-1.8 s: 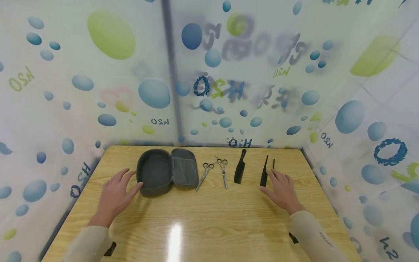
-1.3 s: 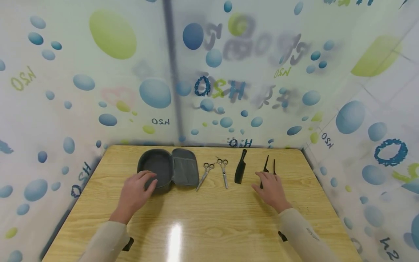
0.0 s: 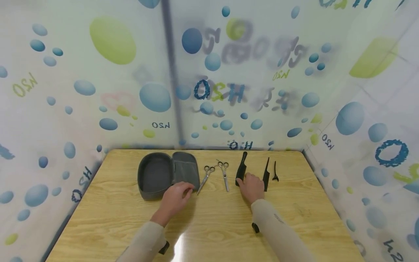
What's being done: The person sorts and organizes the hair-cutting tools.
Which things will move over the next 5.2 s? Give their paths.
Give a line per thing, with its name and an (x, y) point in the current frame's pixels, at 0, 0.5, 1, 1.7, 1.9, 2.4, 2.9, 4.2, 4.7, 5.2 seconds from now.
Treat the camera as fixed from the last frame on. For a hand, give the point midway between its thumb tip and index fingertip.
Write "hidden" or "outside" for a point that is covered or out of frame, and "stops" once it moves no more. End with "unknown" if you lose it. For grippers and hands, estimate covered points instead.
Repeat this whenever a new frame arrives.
black wide comb with handle: (242, 169) (242, 168) (243, 167) (240, 171) (240, 171) (234, 167) (219, 168) (212, 173) (210, 174) (199, 170)
left hand: (190, 191) (193, 191) (192, 190) (193, 190) (193, 190) (201, 184) (205, 177) (207, 175) (205, 175) (194, 170)
right hand: (238, 178) (238, 175) (238, 178) (240, 182) (239, 184) (232, 184) (217, 187) (210, 192) (208, 194) (205, 195)

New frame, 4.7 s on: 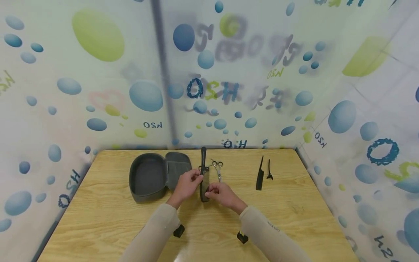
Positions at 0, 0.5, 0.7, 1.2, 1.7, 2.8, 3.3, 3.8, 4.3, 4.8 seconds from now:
black wide comb with handle: (204, 175) (192, 172) (185, 169) (162, 161) (147, 162) (146, 175) (146, 178) (147, 179) stops
left hand: (199, 176) (188, 171) (180, 168) (159, 162) (142, 163) (140, 178) (140, 177) (143, 176) (143, 179) (144, 182)
right hand: (203, 195) (199, 197) (198, 196) (196, 195) (199, 195) (208, 192) (210, 192) stops

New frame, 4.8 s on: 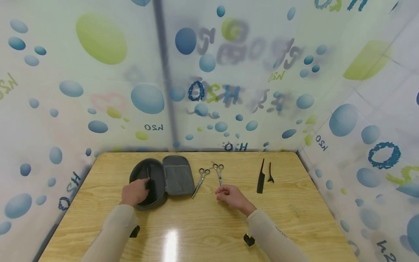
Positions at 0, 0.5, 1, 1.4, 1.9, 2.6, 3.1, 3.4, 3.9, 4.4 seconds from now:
black wide comb with handle: (150, 184) (151, 184) (158, 187) (158, 189) (157, 175) stops
black tail comb: (261, 178) (261, 178) (261, 178) (261, 178) (261, 178) (261, 178) (261, 176) (261, 175) (260, 180) (256, 186)
gray zippered case: (162, 180) (162, 180) (167, 184) stops
left hand: (145, 185) (144, 187) (147, 192) (149, 194) (150, 189) (157, 181) (166, 183) stops
right hand: (213, 195) (215, 195) (216, 195) (217, 196) (228, 190) (248, 180) (256, 173) (256, 173) (256, 175) (252, 185)

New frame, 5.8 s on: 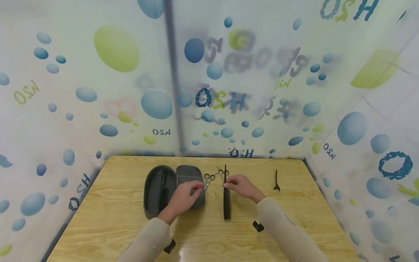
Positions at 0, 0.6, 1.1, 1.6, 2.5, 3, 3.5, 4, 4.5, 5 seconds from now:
black tail comb: (227, 194) (215, 199) (213, 202) (211, 202) (207, 197) (195, 187) (176, 174) (163, 176) (161, 179) (159, 183)
left hand: (201, 188) (207, 187) (207, 185) (206, 186) (200, 181) (186, 172) (165, 161) (153, 162) (151, 167) (153, 170)
right hand: (222, 187) (210, 193) (207, 195) (205, 196) (207, 193) (211, 194) (214, 195) (216, 197) stops

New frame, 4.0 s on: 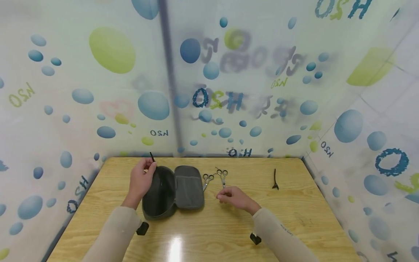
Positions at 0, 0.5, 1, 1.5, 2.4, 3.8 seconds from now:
black tail comb: (160, 177) (158, 180) (157, 185) (159, 190) (159, 196) (160, 197)
left hand: (151, 163) (149, 169) (151, 171) (154, 178) (154, 183) (155, 186)

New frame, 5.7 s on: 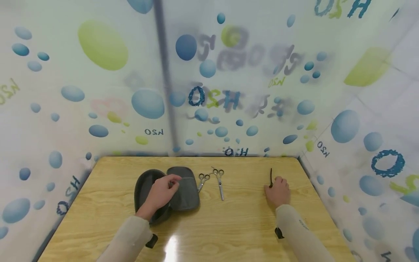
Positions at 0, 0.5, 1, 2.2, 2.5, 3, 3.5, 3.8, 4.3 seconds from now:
black hair clip: (271, 178) (270, 178) (270, 178) (224, 176) (212, 182) (207, 189) (209, 191) (208, 191) (202, 187)
left hand: (176, 181) (177, 182) (176, 183) (192, 184) (200, 185) (204, 189) (206, 192) (206, 192) (200, 188)
right hand: (267, 183) (267, 185) (267, 186) (226, 182) (216, 187) (210, 192) (211, 193) (209, 192) (211, 189)

